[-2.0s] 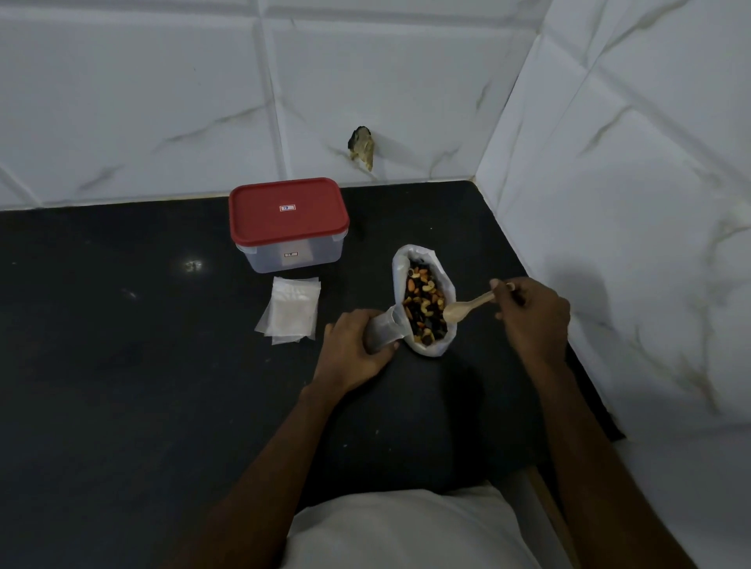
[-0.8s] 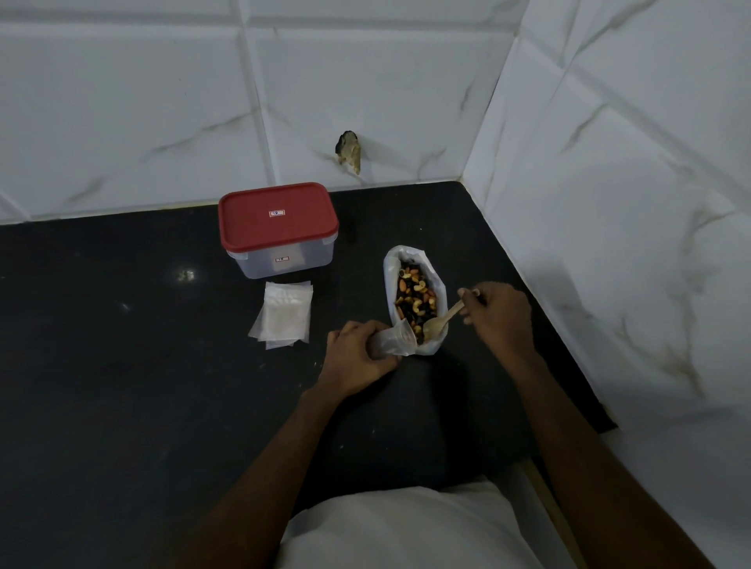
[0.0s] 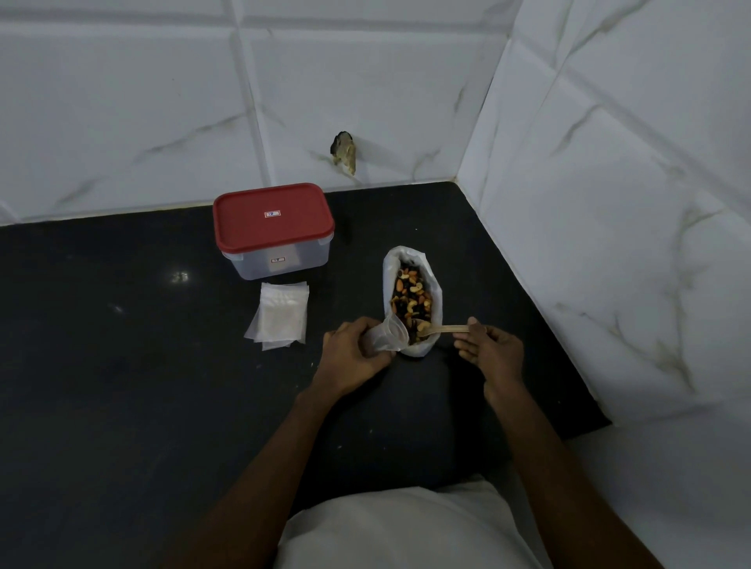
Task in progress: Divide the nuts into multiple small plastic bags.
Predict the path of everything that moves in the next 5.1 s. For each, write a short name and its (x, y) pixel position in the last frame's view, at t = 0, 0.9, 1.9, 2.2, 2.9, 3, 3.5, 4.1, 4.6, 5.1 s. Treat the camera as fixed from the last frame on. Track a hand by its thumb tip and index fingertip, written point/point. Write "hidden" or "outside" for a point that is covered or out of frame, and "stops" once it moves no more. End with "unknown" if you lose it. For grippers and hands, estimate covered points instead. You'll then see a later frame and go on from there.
wooden spoon: (447, 328) (404, 317) (426, 305) (419, 299) (424, 310) stops
small clear zip bag: (385, 337) (376, 330) (358, 325) (357, 324) (339, 351) (338, 352) (336, 356) (337, 364) (336, 365) (336, 359)
left hand: (391, 352)/(383, 328) (391, 344)/(383, 318) (379, 332)/(362, 303) (376, 323)/(347, 294) (332, 325)/(331, 323) (338, 328)/(333, 324) (332, 332)/(332, 335) (333, 336)/(332, 338) (333, 336)/(331, 339) (327, 336)/(326, 338)
right hand: (469, 319)/(464, 325) (421, 316)/(414, 304) (439, 315)/(445, 324) (413, 310)/(418, 305) (345, 319)/(339, 324) (345, 321)/(338, 325) (347, 329)/(344, 331) stops

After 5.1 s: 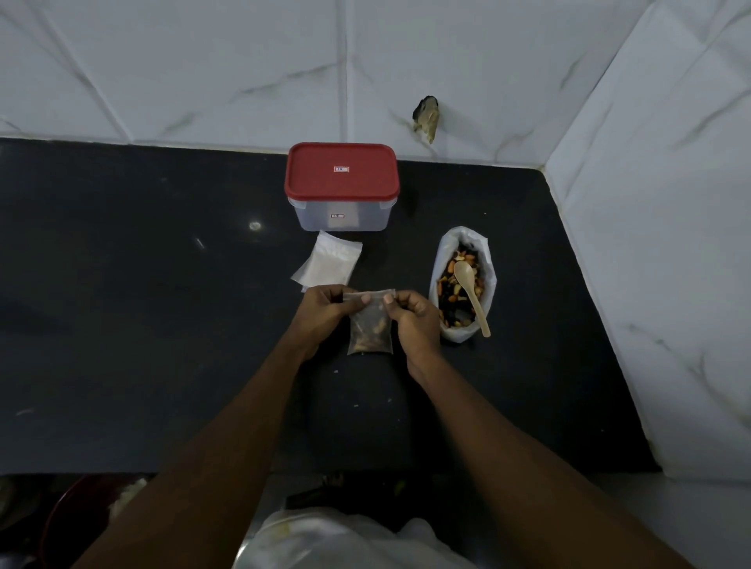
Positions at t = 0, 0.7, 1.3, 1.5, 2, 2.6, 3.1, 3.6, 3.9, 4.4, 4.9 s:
small clear zip bag: (371, 323) (343, 314) (342, 319) (339, 316) (338, 311) (335, 315) (337, 314) (334, 306) (339, 303) (342, 301) (333, 324)
small clear zip bag: (331, 260) (331, 260) (331, 260) (331, 260) (331, 260) (331, 260) (331, 260) (331, 260) (331, 260) (332, 265) (343, 283)
left hand: (367, 299)/(365, 301) (357, 300)/(357, 304) (363, 303)/(363, 309) (357, 301)/(358, 307) (353, 295)/(356, 301) (362, 299)/(361, 302) (354, 299)/(356, 301) (346, 287)/(355, 292) (350, 287)/(348, 291) (326, 269)/(305, 251) (331, 272)/(334, 271)
right hand: (386, 297)/(382, 301) (389, 299)/(386, 300) (377, 301)/(375, 303) (375, 298)/(377, 306) (377, 297)/(390, 311) (380, 300)/(380, 305) (386, 296)/(385, 305) (388, 295)/(384, 293) (389, 297)/(394, 281) (388, 289)/(401, 269) (375, 266)/(376, 255)

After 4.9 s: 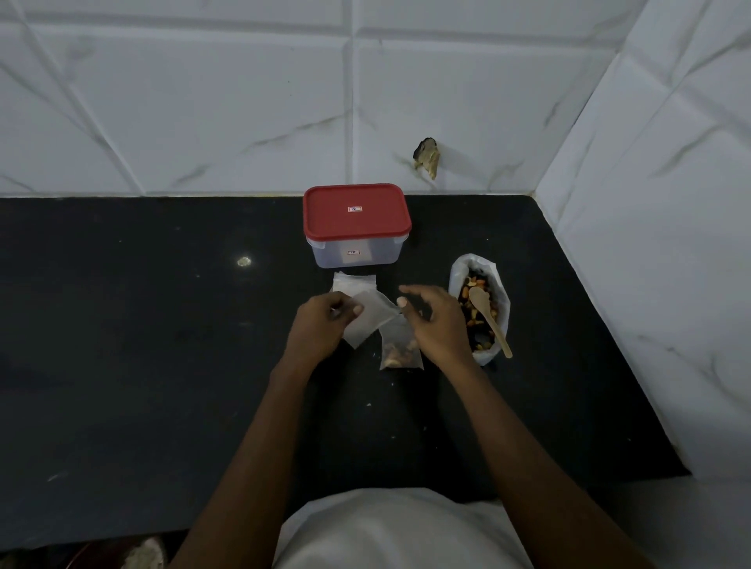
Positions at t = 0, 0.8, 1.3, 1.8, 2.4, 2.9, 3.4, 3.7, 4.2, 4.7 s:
wooden spoon: (490, 320) (490, 320) (490, 320) (490, 320) (490, 320) (490, 320) (490, 319) (508, 312) stops
small clear zip bag: (368, 317) (377, 331) (381, 328) (385, 335) (389, 336) (393, 336) (418, 332) (434, 333) (448, 340) (448, 341)
left hand: (358, 307)/(360, 306) (365, 328)/(361, 303) (365, 326)/(362, 303) (368, 330)/(367, 306) (395, 368)/(384, 299) (409, 354)/(400, 308) (428, 350)/(425, 304) (443, 351)/(441, 313) (452, 360)/(458, 323) (456, 360)/(459, 325)
right hand: (401, 298)/(399, 288) (399, 334)/(396, 322) (400, 332)/(396, 324) (413, 347)/(394, 334) (390, 346)/(391, 336) (389, 333)/(410, 337) (492, 339)/(503, 339) (522, 317)/(524, 317) (512, 308)/(518, 311) (521, 307)/(521, 311)

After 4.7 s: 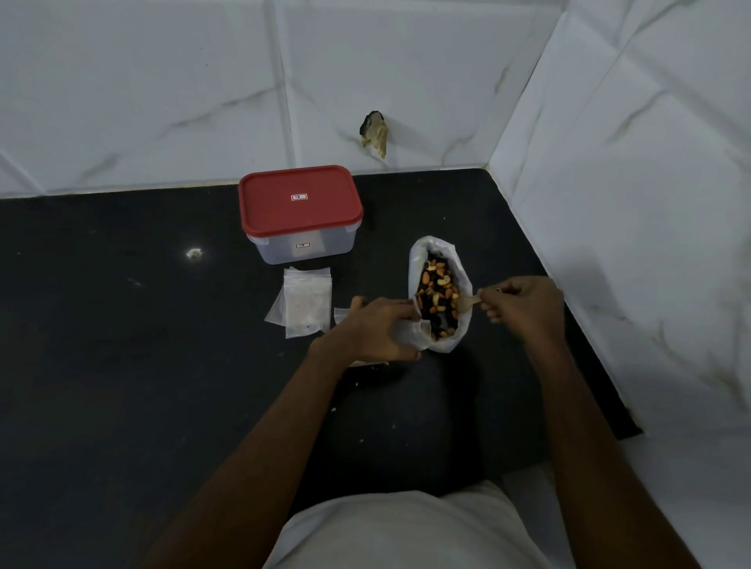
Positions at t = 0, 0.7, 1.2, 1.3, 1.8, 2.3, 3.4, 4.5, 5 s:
wooden spoon: (474, 300) (460, 309) (465, 313) (461, 312) (468, 316) (463, 310) (420, 295) (477, 303) (473, 303)
small clear zip bag: (411, 333) (414, 329) (410, 327) (412, 328) (408, 319) (405, 312) (392, 301) (410, 338) (409, 340)
left hand: (420, 352)/(421, 315) (421, 346)/(425, 310) (417, 345)/(418, 307) (420, 345)/(421, 310) (416, 335)/(412, 296) (417, 329)/(407, 289) (410, 316)/(402, 286) (414, 356)/(411, 318) (416, 359)/(412, 319)
right hand: (482, 291)/(482, 296) (472, 311)/(473, 315) (480, 311)/(480, 317) (476, 311)/(476, 315) (484, 321)/(483, 323) (486, 315)/(483, 316) (443, 306)/(435, 295) (492, 286)/(486, 292) (485, 287)/(481, 287)

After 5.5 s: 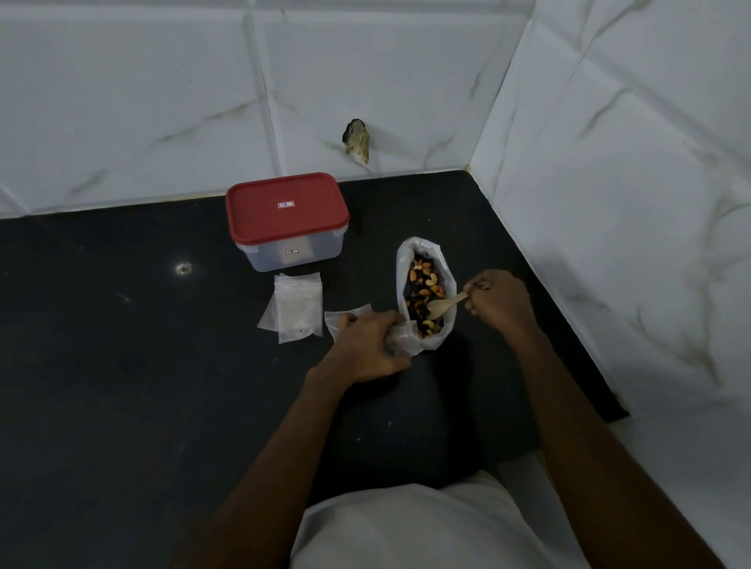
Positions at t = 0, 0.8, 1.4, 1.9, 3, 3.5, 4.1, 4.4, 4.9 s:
wooden spoon: (455, 299) (450, 320) (455, 316) (441, 318) (441, 310) (425, 308) (437, 318) stops
small clear zip bag: (402, 339) (399, 337) (397, 334) (396, 323) (368, 310) (347, 313) (336, 357) (329, 373) (332, 365)
left hand: (410, 356)/(405, 319) (406, 353)/(401, 314) (408, 353)/(400, 317) (413, 341)/(400, 306) (387, 320)/(375, 298) (368, 315)/(346, 292) (324, 336)/(332, 333) (313, 352)/(320, 345) (321, 341)/(326, 340)
right hand: (472, 289)/(464, 292) (467, 321)/(460, 322) (475, 320)/(467, 318) (466, 313)/(458, 315) (464, 313)/(463, 311) (410, 303)/(411, 302) (346, 327)/(343, 330) (336, 345)/(333, 348) (342, 337)/(337, 345)

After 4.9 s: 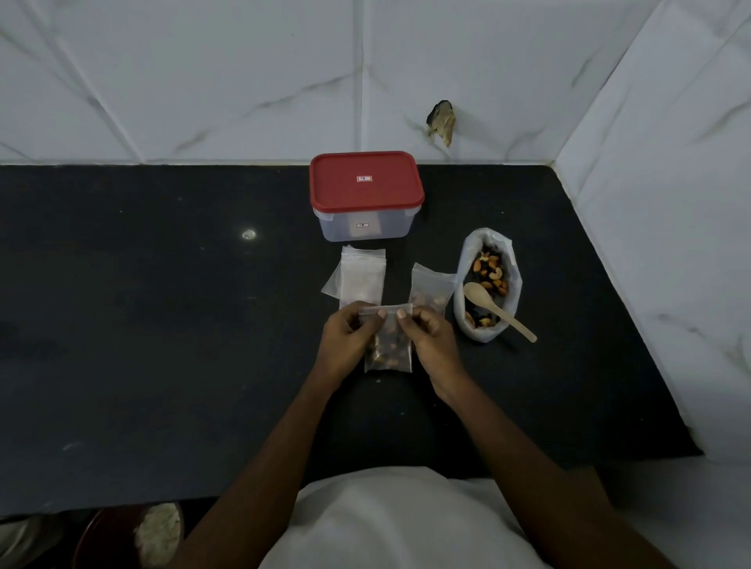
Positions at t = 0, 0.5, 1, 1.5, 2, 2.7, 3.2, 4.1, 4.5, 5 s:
left hand: (380, 314)/(385, 314) (383, 322)/(385, 322) (383, 317)/(383, 322) (385, 319)/(385, 324) (391, 321)/(390, 325) (385, 324)/(385, 327) (385, 325)/(380, 333) (375, 320)/(382, 323) stops

